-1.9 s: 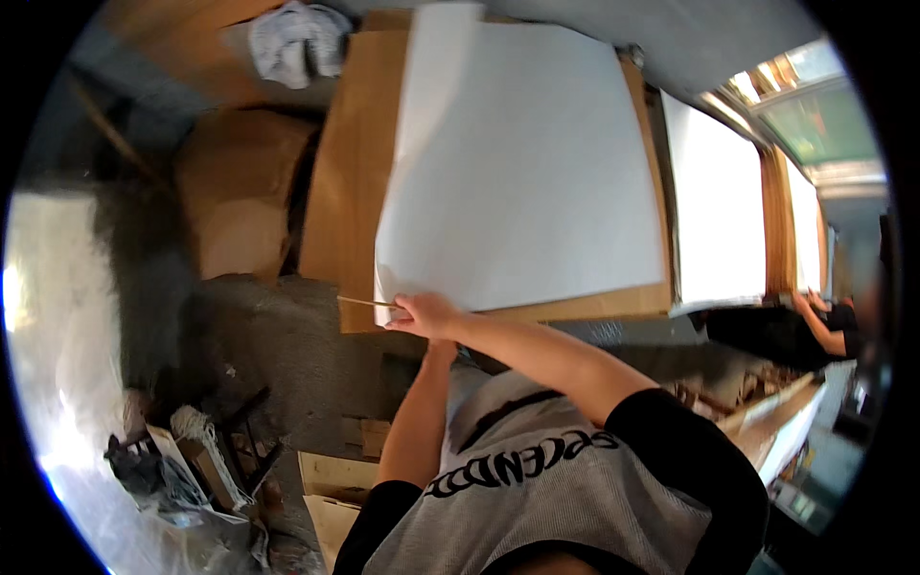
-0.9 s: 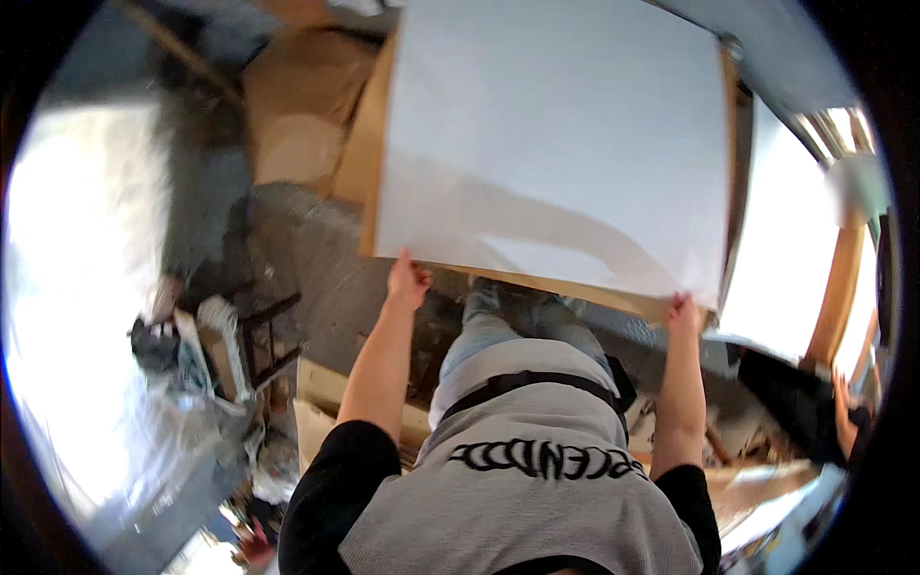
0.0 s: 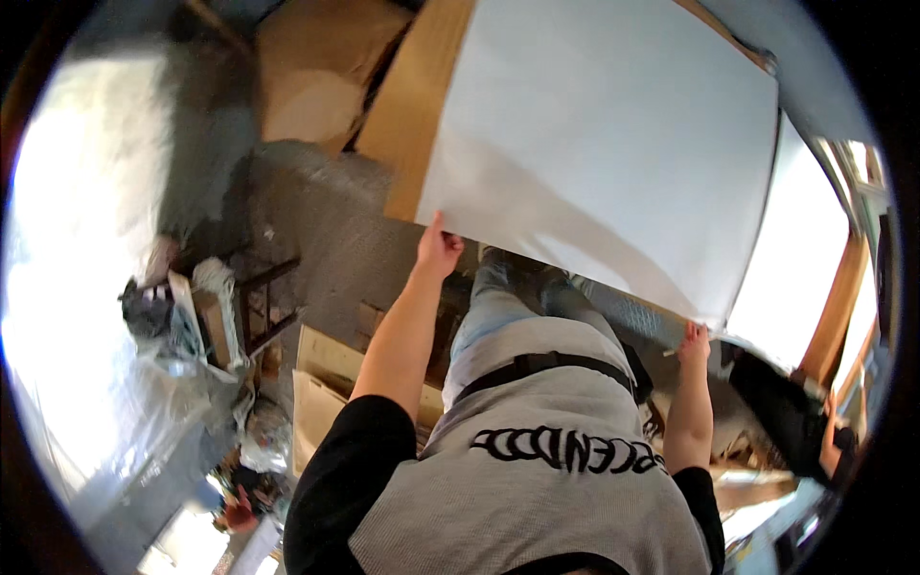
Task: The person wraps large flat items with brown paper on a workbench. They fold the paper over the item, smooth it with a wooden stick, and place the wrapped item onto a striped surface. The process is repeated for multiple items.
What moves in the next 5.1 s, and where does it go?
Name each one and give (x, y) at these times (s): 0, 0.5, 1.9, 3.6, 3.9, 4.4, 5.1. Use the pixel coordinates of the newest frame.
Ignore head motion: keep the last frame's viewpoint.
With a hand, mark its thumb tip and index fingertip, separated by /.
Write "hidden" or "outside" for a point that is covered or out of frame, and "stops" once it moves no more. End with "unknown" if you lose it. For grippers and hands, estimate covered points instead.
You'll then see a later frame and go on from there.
thin wooden stick: (693, 342) (663, 321) (641, 316) hidden hidden (467, 447) (460, 440)
large white paper sheet: (604, 151) (618, 149) (639, 166) hidden outside (526, 537) (534, 535)
bunch of brown paper sheets: (430, 115) (427, 65) (733, 48) outside outside (595, 558) (602, 553)
left hand: (438, 214)/(446, 223) (466, 210)/(472, 221) (420, 200)/(425, 219) unknown
right hand: (705, 321)/(694, 319) (664, 306)/(652, 315) (642, 302)/(629, 308) outside outside (459, 461)/(461, 454) (450, 456)/(452, 450)

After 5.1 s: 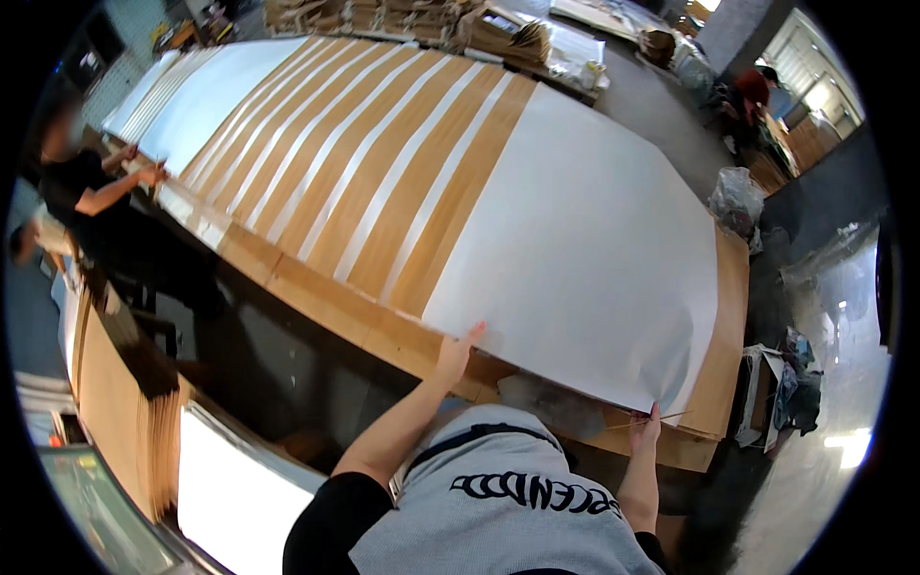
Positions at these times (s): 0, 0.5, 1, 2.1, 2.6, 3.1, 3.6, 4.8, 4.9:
thin wooden stick: (647, 421) (653, 421) (647, 423) (645, 420) (639, 424) (654, 408) (661, 378) outside outside
large white paper sheet: (582, 247) (579, 258) (581, 259) (605, 286) (623, 289) (645, 282) (602, 271) hidden hidden
bunch of brown paper sheets: (467, 194) (462, 205) (465, 203) (477, 197) (483, 176) (492, 170) (461, 196) hidden hidden
left hand: (478, 324)/(475, 317) (423, 311)/(430, 322) (420, 311)/(428, 327) (463, 344)/(467, 337) (451, 342)/(456, 334) (448, 344)/(454, 336) (477, 401)/(480, 391) (612, 562)/(610, 560) (623, 552)/(621, 549)
right hand: (659, 404)/(653, 399) (663, 404)/(656, 399) (660, 406)/(655, 400) (652, 404)/(645, 402) (645, 409)/(633, 409) (656, 404)/(667, 386) (662, 369)/(660, 360) outside outside

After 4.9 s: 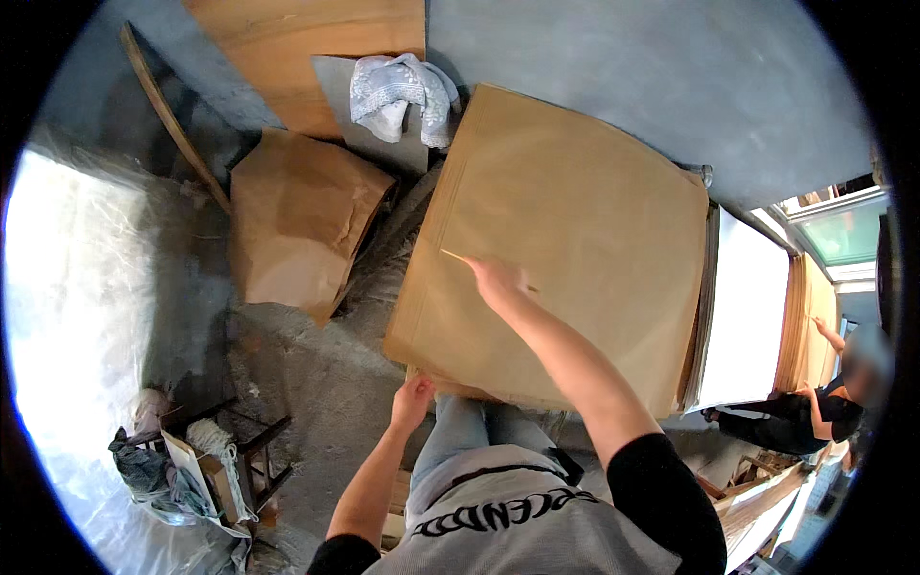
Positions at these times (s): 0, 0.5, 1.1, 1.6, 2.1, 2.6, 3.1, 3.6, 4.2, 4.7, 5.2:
thin wooden stick: (489, 270) (515, 241) (486, 237) (497, 233) (528, 262) (501, 295) (568, 353) (566, 418) (621, 407) (638, 399) (631, 399)
bunch of brown paper sheets: (558, 247) (560, 246) (568, 248) (565, 246) (565, 250) (556, 263) (550, 284) (576, 296) (604, 269) (600, 276) (570, 280)
left hand: (429, 389)/(430, 387) (387, 461)/(387, 461) (400, 394)/(402, 386) (399, 370)/(401, 358) (416, 374)/(428, 359) (412, 299)/(415, 293) (433, 294)/(432, 291) (490, 369)/(493, 371) (479, 368)/(475, 373) (480, 353)/(481, 358) (493, 358)/(491, 366)
right hand: (485, 272)/(473, 264) (511, 246)/(510, 245) (487, 240)/(485, 243) (505, 236)/(496, 226) (522, 260)/(512, 248) (497, 299)/(487, 286) (559, 353)/(560, 344) (544, 415)/(538, 413) (614, 402)/(608, 409) (634, 383)/(630, 392) (633, 386)/(628, 393)

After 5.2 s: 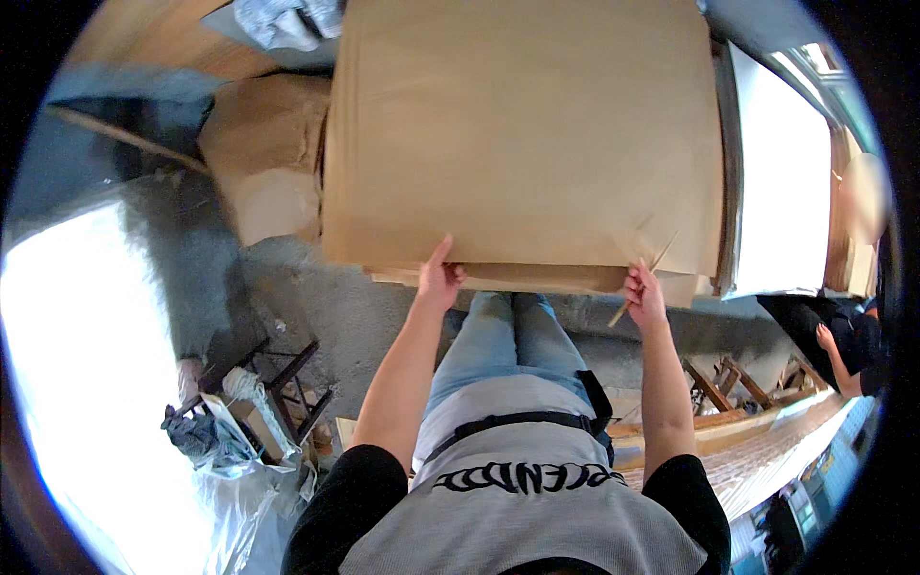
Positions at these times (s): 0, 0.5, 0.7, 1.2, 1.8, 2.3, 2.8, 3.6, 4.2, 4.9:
thin wooden stick: (643, 280) (647, 280) (633, 293) (622, 290) (619, 292) (724, 317) (746, 320) (601, 127) (398, 260) (649, 325)
bunch of brown paper sheets: (525, 129) (523, 115) (528, 107) (514, 97) (570, 141) (550, 136) (560, 134) (456, 95) (372, 182) (517, 285)
large white paper sheet: hidden hidden hidden (773, 197) (773, 197) (776, 208) (777, 203) (709, 174) (555, 133) (572, 144)
left hand: (448, 239)/(451, 249) (454, 233)/(459, 240) (450, 252)/(455, 258) (436, 230)/(440, 238) (412, 250)/(415, 264) (423, 253)/(427, 268) (431, 256)/(433, 270) (467, 257)/(469, 262) (480, 260)/(484, 263) (459, 287)/(460, 289)
right hand: (643, 263)/(638, 272) (650, 255)/(644, 267) (630, 262)/(627, 279) (622, 257)/(617, 268) (613, 292)/(606, 303) (724, 313)/(725, 315) (740, 314)/(738, 314) (589, 152)/(598, 161) (418, 268)/(412, 249) (643, 294)/(635, 292)

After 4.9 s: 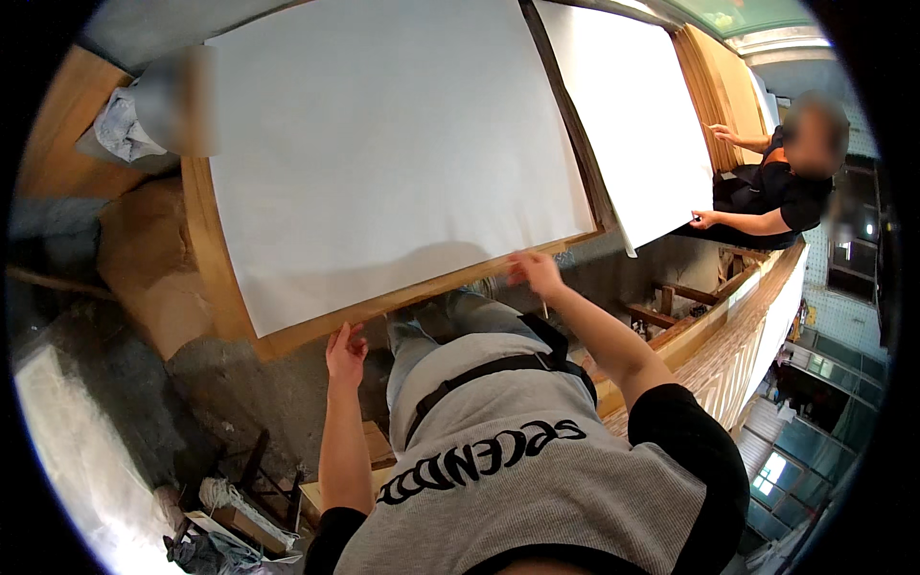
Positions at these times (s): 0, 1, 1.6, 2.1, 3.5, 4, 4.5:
thin wooden stick: (535, 285) (567, 249) (571, 229) (572, 250) (561, 261) (537, 278) (532, 275)
bunch of brown paper sheets: (395, 302) (240, 253) (239, 260) (243, 254) (214, 219) (207, 229) (219, 201)
large white paper sheet: (395, 155) (382, 155) (385, 155) (396, 169) (402, 170) (400, 167) (415, 168)
left hand: (343, 324)/(346, 326) (336, 314)/(340, 312) (320, 320)/(325, 321) (304, 330)/(308, 336) (324, 312)/(334, 317) (304, 340)/(317, 342) (284, 349)/(297, 350)
right hand: (515, 260)/(508, 261) (554, 229)/(549, 237) (555, 215)/(555, 221) (557, 237)/(559, 240) (547, 245)/(545, 254) (526, 271)/(523, 284) (524, 269)/(522, 286)

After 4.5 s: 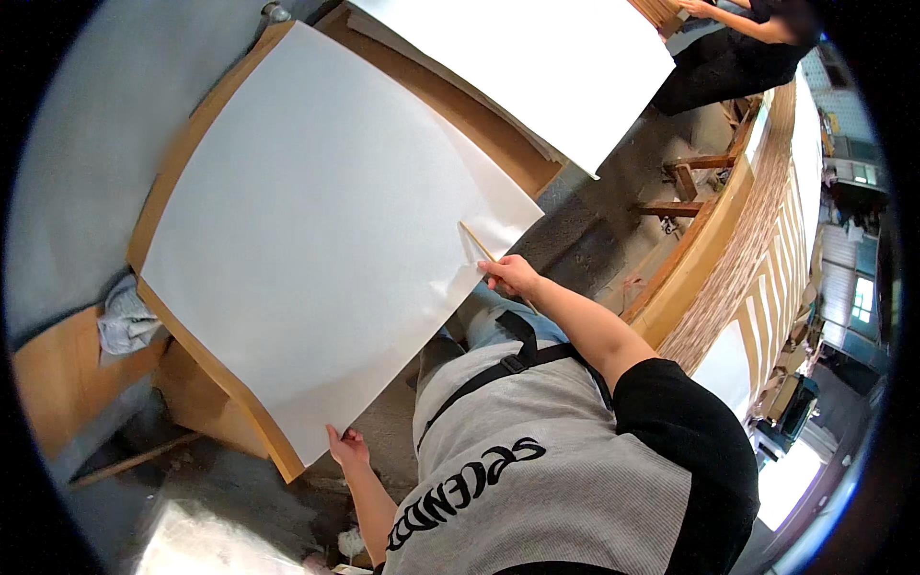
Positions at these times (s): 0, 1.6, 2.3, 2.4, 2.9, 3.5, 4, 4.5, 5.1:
thin wooden stick: (496, 264) outside (545, 567) (532, 547) (502, 480) (502, 484) (503, 493) (503, 486) hidden
bunch of brown paper sheets: (208, 367) outside (805, 441) (778, 414) (717, 375) (715, 370) (712, 365) (712, 366) (724, 372)
large white paper sheet: (331, 237) hidden (721, 499) (695, 481) (658, 446) (664, 439) (665, 434) (663, 435) (666, 447)

